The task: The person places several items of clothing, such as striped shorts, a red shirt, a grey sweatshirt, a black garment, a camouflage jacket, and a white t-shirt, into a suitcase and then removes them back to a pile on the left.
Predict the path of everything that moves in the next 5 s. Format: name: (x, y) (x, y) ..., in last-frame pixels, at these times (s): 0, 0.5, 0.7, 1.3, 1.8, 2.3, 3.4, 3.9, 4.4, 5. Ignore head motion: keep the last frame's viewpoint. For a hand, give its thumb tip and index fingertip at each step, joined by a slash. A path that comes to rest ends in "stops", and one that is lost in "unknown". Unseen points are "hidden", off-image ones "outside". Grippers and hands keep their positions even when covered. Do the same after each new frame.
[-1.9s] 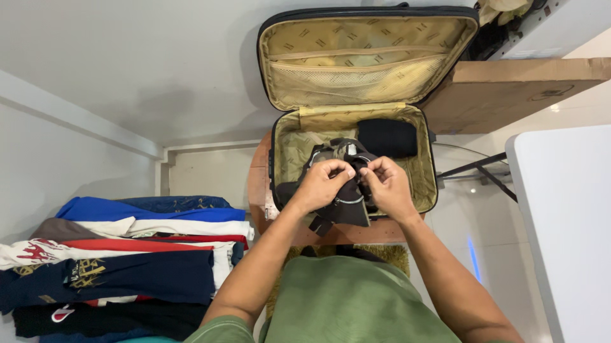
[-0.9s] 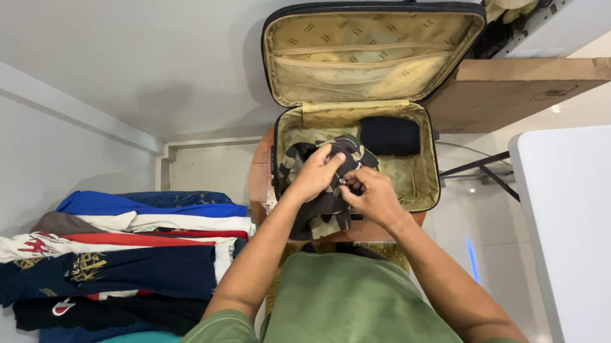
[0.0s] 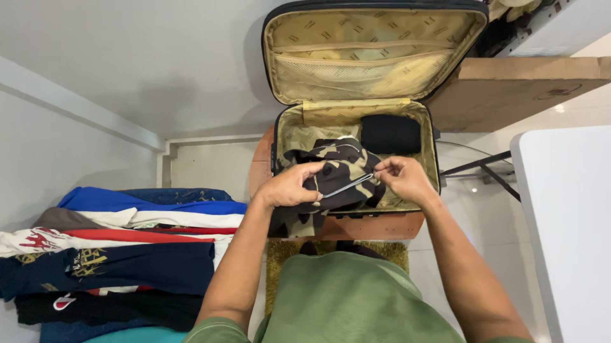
camouflage garment: (332, 178) (332, 183) (332, 183) (311, 153) (315, 156) (317, 156) (313, 167) (337, 155) (323, 150) (333, 151)
left hand: (321, 198)/(337, 170) (321, 169)/(325, 188) (311, 162)/(319, 172) (351, 179)/(355, 169) (343, 172)/(347, 171) (346, 166)/(350, 166) (354, 132)/(353, 137) (331, 106)/(339, 116) (360, 135)/(362, 152) (381, 151)/(375, 140)
right hand: (379, 174)/(377, 172) (367, 194)/(362, 193) (364, 204)/(359, 202) (359, 156)/(358, 144) (350, 168)/(344, 158) (349, 169)/(345, 160) (371, 154)/(368, 149) (389, 157)/(387, 152) (385, 144)/(392, 133) (382, 143)/(383, 141)

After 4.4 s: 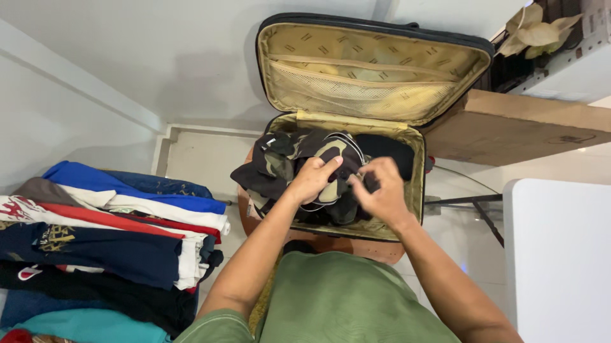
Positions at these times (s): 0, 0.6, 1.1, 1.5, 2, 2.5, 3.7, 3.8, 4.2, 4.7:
camouflage garment: (298, 170) (310, 171) (318, 171) (321, 171) (320, 169) (334, 169) (327, 172) (327, 173) stops
left hand: (339, 159)/(340, 177) (357, 178)/(354, 166) (364, 171)/(359, 164) (367, 163)/(366, 157) (360, 165)/(362, 160) (353, 178)/(352, 170) (369, 189)/(366, 179) (369, 184)/(367, 177) (366, 180)/(366, 177) (368, 183)/(367, 183)
right hand: (358, 174)/(366, 165) (361, 170)/(362, 168) (371, 170)/(369, 172) (381, 164)/(383, 165) (374, 164)/(373, 165) (389, 157)/(389, 158) (370, 180)/(370, 180) (371, 180)/(371, 181) (378, 184)/(378, 183) (387, 177)/(387, 179)

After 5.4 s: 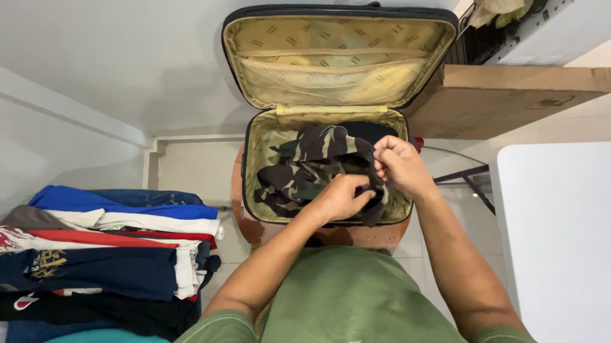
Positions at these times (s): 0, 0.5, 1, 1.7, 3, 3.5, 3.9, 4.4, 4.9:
camouflage garment: (320, 170) (314, 164) (313, 165) (308, 168) (313, 177) (310, 179) (305, 196) (319, 207) (293, 232)
left hand: (373, 194)/(369, 185) (354, 169)/(357, 171) (356, 181)/(363, 161) (354, 175)/(351, 170) (324, 213)/(322, 213) (297, 197)/(273, 185) (293, 198)/(270, 186) (302, 223)/(309, 218) (292, 274)/(301, 270)
right hand: (375, 151)/(375, 153) (358, 183)/(365, 175) (364, 170)/(369, 168) (367, 172)/(370, 173) (345, 185)/(351, 167) (334, 198)/(335, 167) (327, 231)/(319, 223) (339, 229)/(362, 204) (307, 275)/(314, 226)

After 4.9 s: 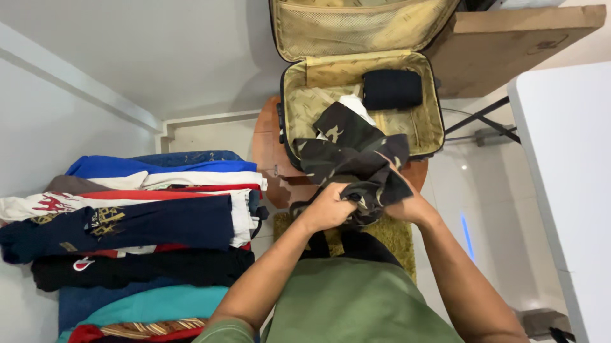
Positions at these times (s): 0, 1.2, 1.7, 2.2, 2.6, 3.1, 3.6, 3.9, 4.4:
camouflage garment: (355, 164) (374, 219) (334, 282) (301, 310) (291, 301) outside outside outside outside
left hand: (359, 201)/(367, 197) (379, 280)/(368, 262) (262, 340)/(268, 328) outside outside outside outside outside outside
right hand: (371, 204)/(373, 158) (401, 277)/(385, 256) (390, 241)/(379, 233) (350, 287)/(318, 227) (317, 256)/(305, 243) outside outside outside outside

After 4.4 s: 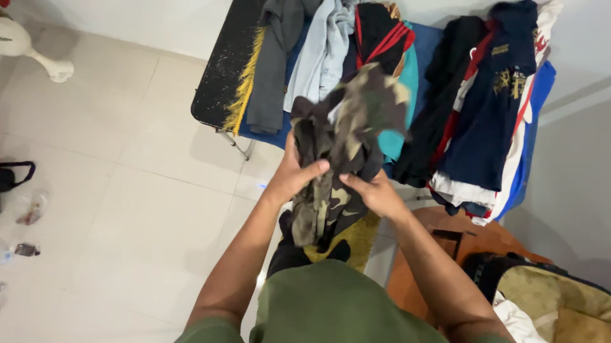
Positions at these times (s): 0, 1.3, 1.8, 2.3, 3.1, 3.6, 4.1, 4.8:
camouflage garment: (342, 148) (214, 45) (196, 17) (208, 63) (243, 63) (243, 63) (243, 63) hidden
left hand: (323, 161)/(307, 122) (198, 98)/(204, 96) (179, 52)/(170, 36) (204, 133)/(200, 111) (245, 137)/(245, 127) (325, 161)/(329, 159) (386, 210)/(390, 210) (460, 252)/(464, 254)
right hand: (342, 179)/(341, 171) outside outside (234, 105)/(234, 93) (311, 157)/(314, 156) (359, 223)/(365, 221) (400, 272)/(405, 271) (448, 323)/(450, 324)

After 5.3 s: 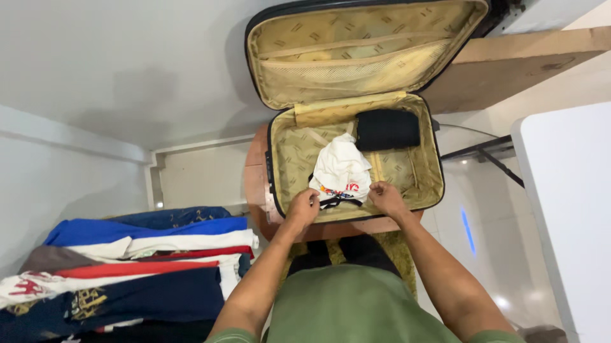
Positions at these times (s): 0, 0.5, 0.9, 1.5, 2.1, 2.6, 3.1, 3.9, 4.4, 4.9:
black garment with white stripes: (388, 130) (387, 124) (380, 129) (368, 141) (354, 154) (338, 172) (341, 186) (342, 200) (344, 207) (342, 224)
left hand: (318, 197)/(317, 193) (329, 176)/(328, 173) (336, 166)/(337, 163) (347, 170)/(341, 175) (329, 165)/(339, 164) (311, 189)/(329, 175) (301, 187)/(323, 185) (328, 195)/(336, 181) (342, 229)/(347, 210) (345, 212)/(339, 194)
right hand: (367, 189)/(368, 184) (387, 140)/(409, 121) (384, 134)/(405, 131) (367, 165)/(365, 168) (354, 208)/(352, 196) (365, 182)/(350, 188) (382, 157)/(373, 150) (364, 204)/(360, 204) (370, 187)/(365, 175) (366, 207)/(370, 203)

